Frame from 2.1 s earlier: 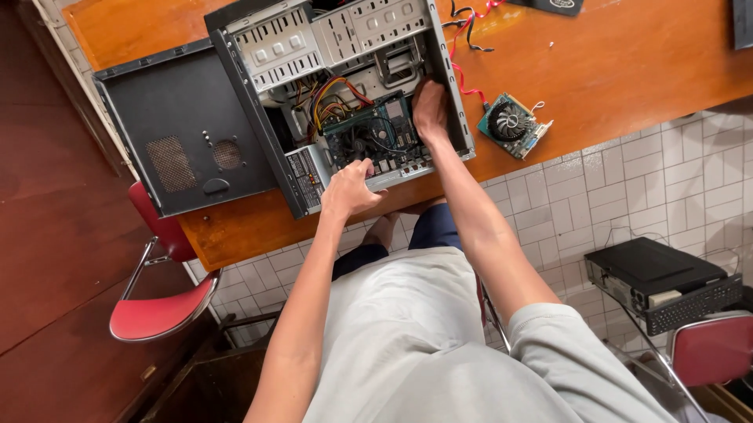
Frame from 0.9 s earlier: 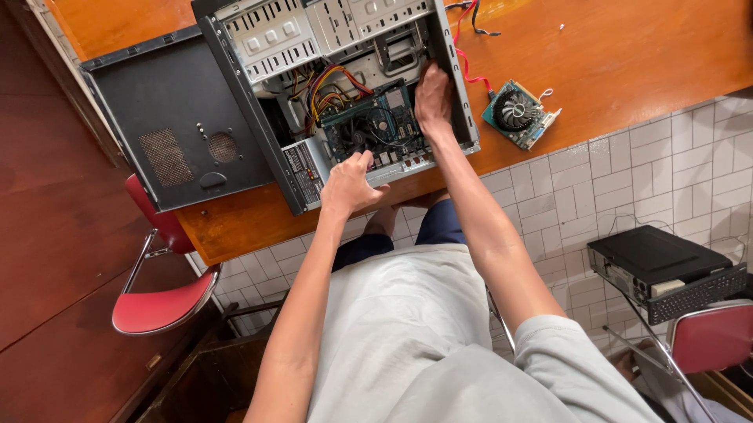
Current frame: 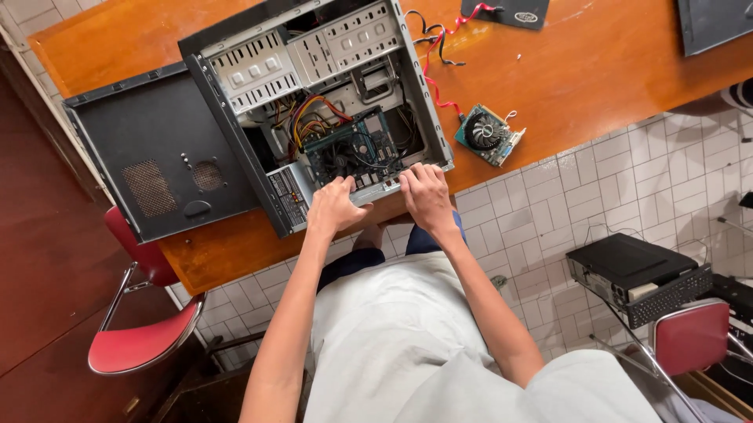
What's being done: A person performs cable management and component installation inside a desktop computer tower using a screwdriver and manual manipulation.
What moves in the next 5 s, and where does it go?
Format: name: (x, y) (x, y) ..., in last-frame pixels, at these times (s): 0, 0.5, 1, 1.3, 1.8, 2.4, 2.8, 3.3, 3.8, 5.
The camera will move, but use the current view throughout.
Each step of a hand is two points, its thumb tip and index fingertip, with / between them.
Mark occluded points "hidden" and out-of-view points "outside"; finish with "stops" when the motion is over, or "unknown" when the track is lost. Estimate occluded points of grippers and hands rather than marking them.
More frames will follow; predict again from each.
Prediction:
black internal case cable: hidden hidden hidden (376, 108) (335, 67) (342, 101) (329, 106) (323, 95) hidden (321, 102)
left hand: (372, 209)/(352, 194) (373, 209)/(353, 195) (374, 209)/(355, 190) (371, 210)/(356, 184) (377, 210)/(357, 181) (376, 211)/(359, 181) (379, 213)/(359, 183) (381, 215)/(359, 188) (383, 214)/(362, 180) (369, 201)/(356, 190)
right hand: (400, 174)/(403, 173) (390, 165)/(406, 170) (388, 165)/(390, 162) (377, 141)/(375, 125) (380, 97)/(371, 71) (361, 105)/(353, 99) (360, 122)/(352, 111) (347, 122)/(347, 110) (378, 119)/(375, 109) (364, 185)/(371, 181)

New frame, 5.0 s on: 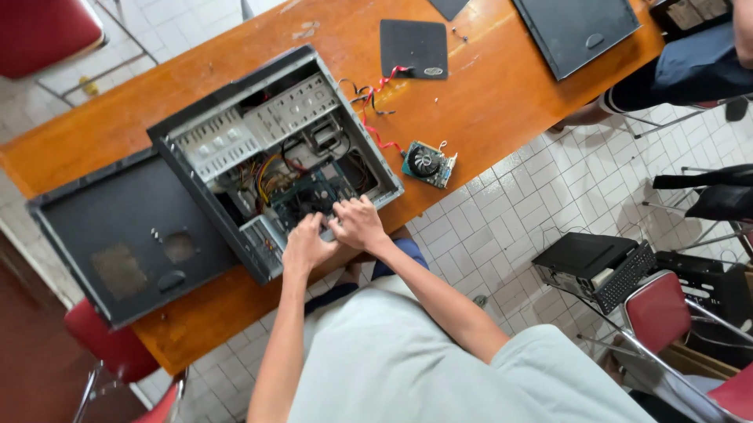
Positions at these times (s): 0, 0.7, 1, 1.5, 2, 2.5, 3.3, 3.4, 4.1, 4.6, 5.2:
black SATA data cable: hidden hidden hidden (364, 99) (367, 80) (338, 135) (358, 238) (367, 242) (370, 235) (384, 234) (364, 224)
right hand: (333, 220)/(338, 216) (327, 220)/(336, 218) (327, 215)/(337, 214) (383, 116)/(382, 119) (375, 105)/(378, 107) (394, 131)/(375, 140) (388, 194)/(379, 179) (380, 197)/(375, 189) (482, 192)/(447, 184) (474, 159)/(454, 170) (439, 195)/(436, 223)

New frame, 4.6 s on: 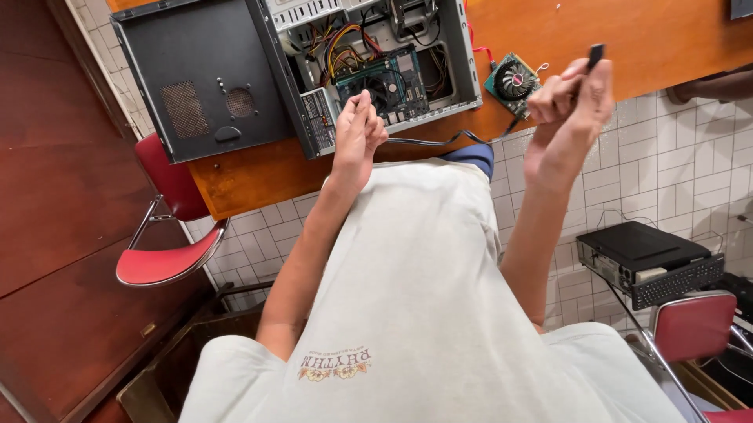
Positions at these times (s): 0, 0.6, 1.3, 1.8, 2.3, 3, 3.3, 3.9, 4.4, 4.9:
black SATA data cable: (453, 140) (435, 123) (447, 140) (433, 135) (433, 137) (429, 85) (418, 66) (454, 69) (448, 73) (410, 63)
left hand: (367, 94)/(370, 105) (362, 90)/(375, 88) (420, 119)/(411, 129) (410, 116)/(404, 115) (410, 117)/(405, 115) (396, 90)/(394, 90) (394, 105)/(398, 100) (414, 138)/(402, 132) (409, 143)/(402, 126) (412, 148)/(399, 130)
right hand: (603, 69)/(568, 81) (539, 105)/(521, 139) (421, 60)/(428, 75) (427, 73)/(424, 79) (423, 75)/(423, 75) (394, 111)/(395, 110) (411, 81)/(408, 85) (471, 61)/(472, 52) (473, 89)/(456, 65) (409, 103)/(396, 93)

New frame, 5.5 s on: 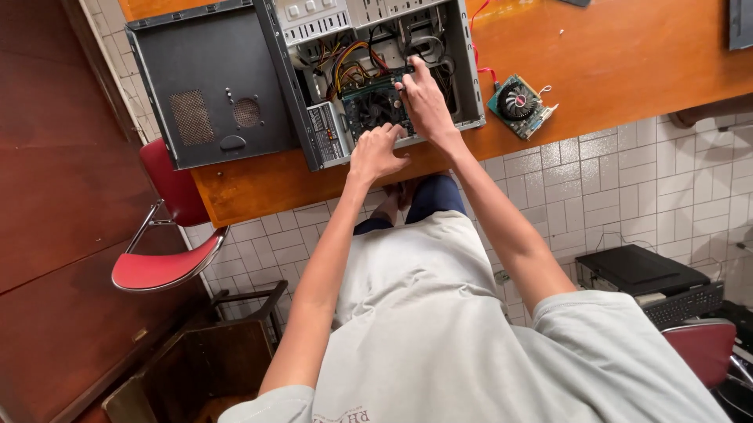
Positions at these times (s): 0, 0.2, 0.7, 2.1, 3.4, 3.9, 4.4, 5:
black SATA data cable: (426, 51) (410, 65) (425, 76) (422, 74) (418, 60) stops
left hand: (408, 158)/(402, 138) (383, 123)/(391, 103) (422, 77)/(420, 66) (412, 70)/(410, 84) (397, 61)/(382, 54) (392, 135)/(393, 135) (393, 140)/(384, 140) (392, 146)/(384, 145)
right hand: (398, 82)/(407, 90) (390, 93)/(407, 105) (407, 108)/(428, 116) (424, 84)/(414, 88) (427, 66)/(418, 60) (424, 65)/(415, 84) (418, 61)/(414, 81) (415, 64)/(407, 77)

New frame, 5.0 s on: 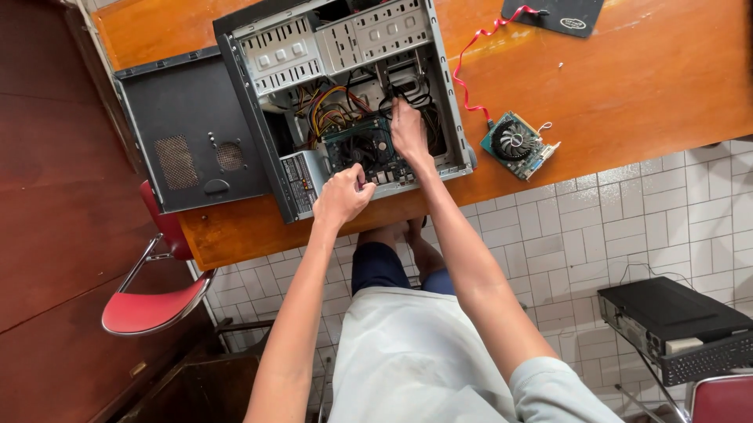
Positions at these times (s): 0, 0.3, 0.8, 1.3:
right hand: (393, 100)/(389, 112) (393, 101)/(391, 101) (393, 108)/(395, 101) (400, 101)/(401, 93)

